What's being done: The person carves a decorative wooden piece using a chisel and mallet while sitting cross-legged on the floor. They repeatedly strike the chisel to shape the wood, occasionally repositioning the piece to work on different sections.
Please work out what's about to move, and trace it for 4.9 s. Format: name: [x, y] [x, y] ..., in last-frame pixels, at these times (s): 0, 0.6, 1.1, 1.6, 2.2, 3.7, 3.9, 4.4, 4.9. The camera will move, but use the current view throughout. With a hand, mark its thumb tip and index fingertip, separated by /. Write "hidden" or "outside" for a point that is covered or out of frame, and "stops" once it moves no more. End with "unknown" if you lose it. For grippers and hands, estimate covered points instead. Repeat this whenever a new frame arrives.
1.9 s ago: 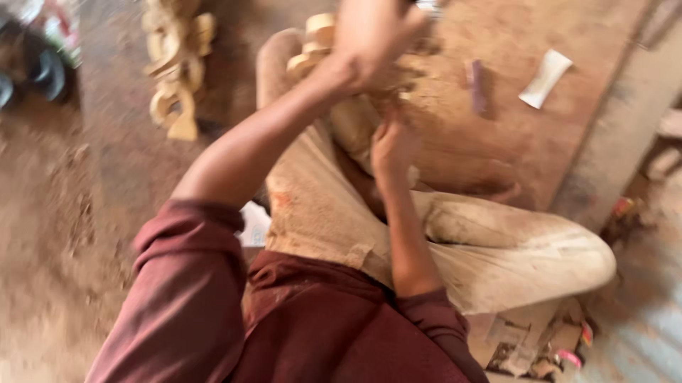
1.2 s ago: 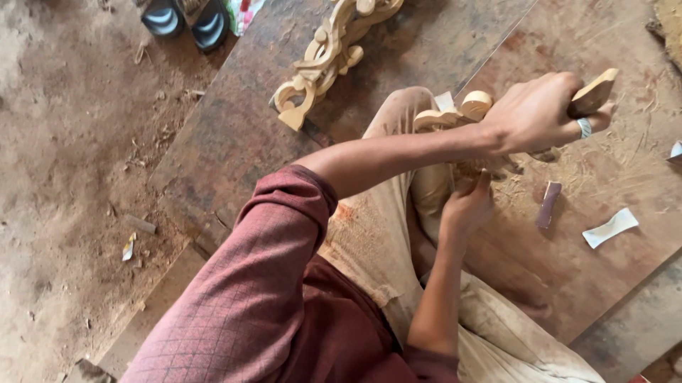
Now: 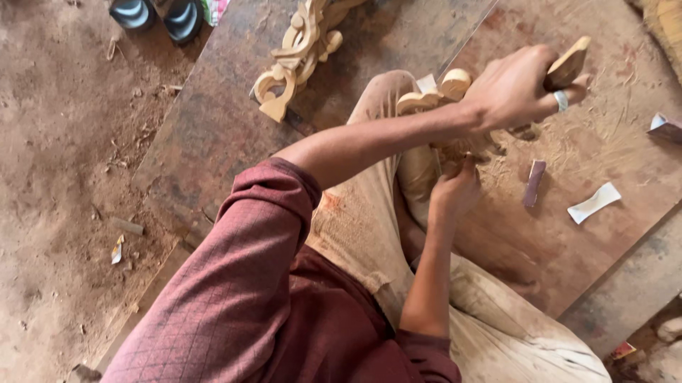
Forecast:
carved wooden leaf ornament: [485, 122] [459, 129] [462, 128] [480, 120] [476, 125] stops
left hand: [586, 87]/[543, 91] [554, 114]/[529, 100] [527, 101]/[503, 109] [559, 77]/[527, 91] [535, 87]/[519, 91] [553, 77]/[525, 77] [554, 78]/[527, 75] [558, 77]/[528, 88] [557, 76]/[527, 95]
right hand: [453, 169]/[468, 153] [445, 178]/[455, 164] [448, 172]/[463, 156] [442, 173]/[460, 155] [438, 175]/[454, 158] [441, 174]/[457, 159] stops

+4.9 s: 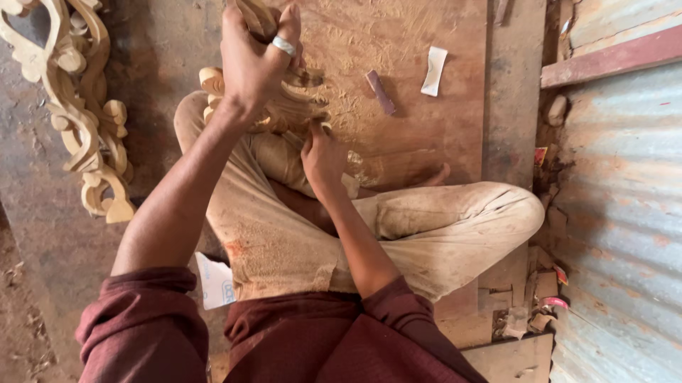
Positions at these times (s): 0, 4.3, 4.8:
right hand: [312, 138]/[313, 118] [313, 151]/[315, 123] [315, 163]/[318, 126]

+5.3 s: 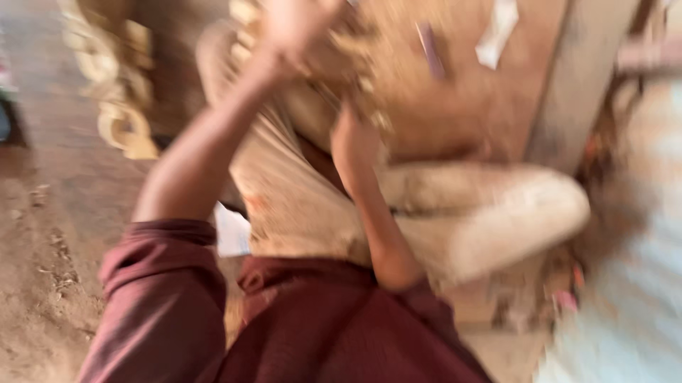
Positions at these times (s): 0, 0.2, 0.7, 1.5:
left hand: outside/[344, 3] outside outside outside
right hand: [347, 117]/[354, 83] [350, 108]/[351, 100] [352, 109]/[357, 95] [344, 99]/[348, 80]

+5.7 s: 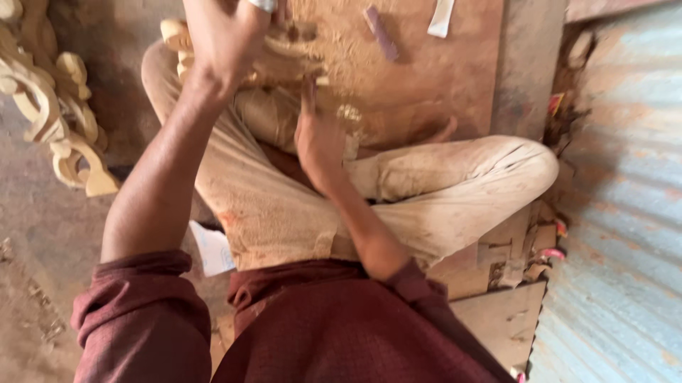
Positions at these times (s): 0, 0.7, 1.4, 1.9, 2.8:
carved wooden leaf ornament: [272, 51] [267, 35] [271, 44] stops
left hand: outside/[278, 10] outside outside outside outside
right hand: [309, 110]/[309, 74] [304, 89]/[308, 59] [304, 97]/[308, 64] [303, 93]/[306, 64] [305, 103]/[306, 68]

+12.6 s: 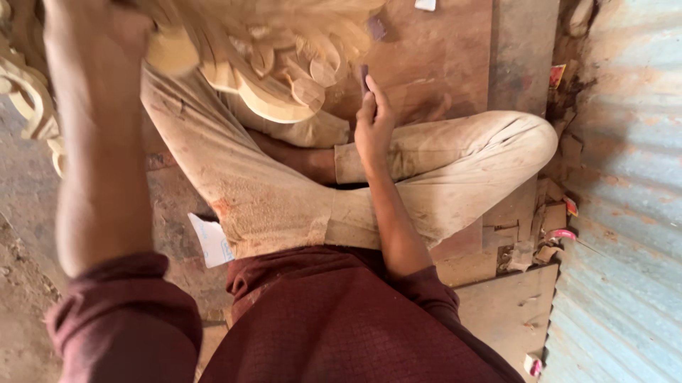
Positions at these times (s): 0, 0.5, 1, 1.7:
carved wooden leaf ornament: [261, 48] [214, 47] [223, 41] [228, 40]
folded dark sandpaper strip: [364, 79] [351, 75] [303, 79] [302, 73]
left hand: outside [99, 19]/[121, 28] [114, 4]/[107, 33] [95, 2]/outside
right hand: [369, 90]/[367, 73] [357, 87]/[353, 67] [311, 92]/[307, 73] [312, 68]/[301, 62]

